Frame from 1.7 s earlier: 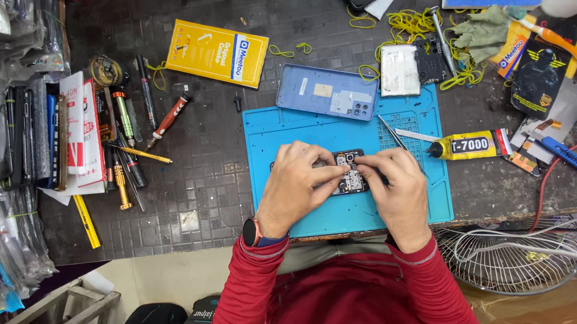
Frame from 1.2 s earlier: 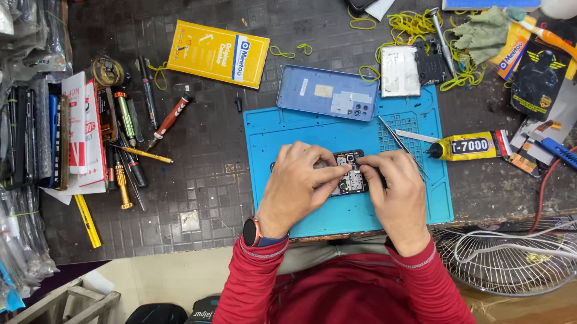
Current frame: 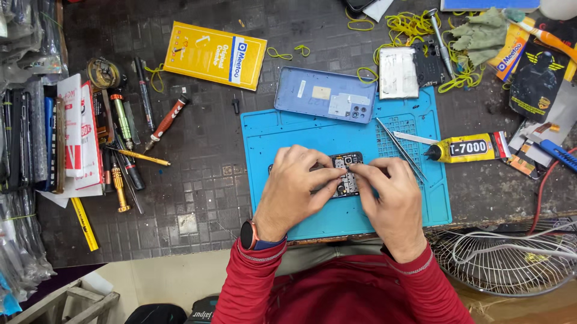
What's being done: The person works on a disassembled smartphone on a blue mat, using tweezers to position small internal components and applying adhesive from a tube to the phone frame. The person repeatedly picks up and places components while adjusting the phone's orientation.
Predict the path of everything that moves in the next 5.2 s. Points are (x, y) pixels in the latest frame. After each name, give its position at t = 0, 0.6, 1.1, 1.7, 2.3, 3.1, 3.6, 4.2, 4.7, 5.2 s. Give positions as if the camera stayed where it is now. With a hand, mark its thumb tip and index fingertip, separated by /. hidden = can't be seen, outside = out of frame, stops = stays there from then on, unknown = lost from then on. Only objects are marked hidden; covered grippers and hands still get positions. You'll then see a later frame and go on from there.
left hand: (338, 182)/(341, 171) (337, 183)/(343, 170) (338, 184)/(344, 170) (336, 184)/(344, 171) (336, 184)/(346, 171) (335, 184)/(346, 170) (332, 185)/(339, 175) (309, 165)/(309, 157) (310, 166)/(312, 156) (313, 168)/(316, 159)
right hand: (358, 176)/(356, 165) (358, 174)/(361, 164) (364, 175)/(360, 166) (364, 174)/(361, 163) (363, 175)/(358, 165) (363, 173)/(360, 162) (364, 173)/(365, 161) (381, 168)/(379, 158) (353, 176)/(354, 166) (359, 173)/(358, 164)

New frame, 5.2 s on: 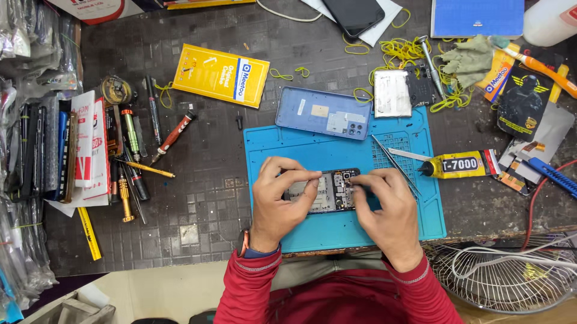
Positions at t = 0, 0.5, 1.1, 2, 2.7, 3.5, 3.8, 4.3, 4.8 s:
yellow T-7000 glue tube: (459, 164) (459, 164) (459, 164) (459, 164) (459, 164) (459, 164) (459, 164) (459, 164) (477, 159)
metal tweezers: (394, 165) (394, 165) (394, 165) (394, 165) (394, 165) (392, 157) (410, 150) stops
left hand: (314, 182)/(316, 173) (334, 199)/(334, 190) (335, 201)/(336, 189) (336, 202)/(338, 187) (309, 189)/(311, 183) (284, 179)/(283, 175) (282, 177)/(283, 173) stops
right hand: (358, 188)/(357, 178) (363, 187)/(360, 179) (363, 186)/(359, 178) (364, 186)/(360, 178) (375, 183)/(372, 175) (401, 174)/(408, 172) (417, 152)/(430, 145) (419, 120)/(430, 95) (462, 169)/(473, 160)

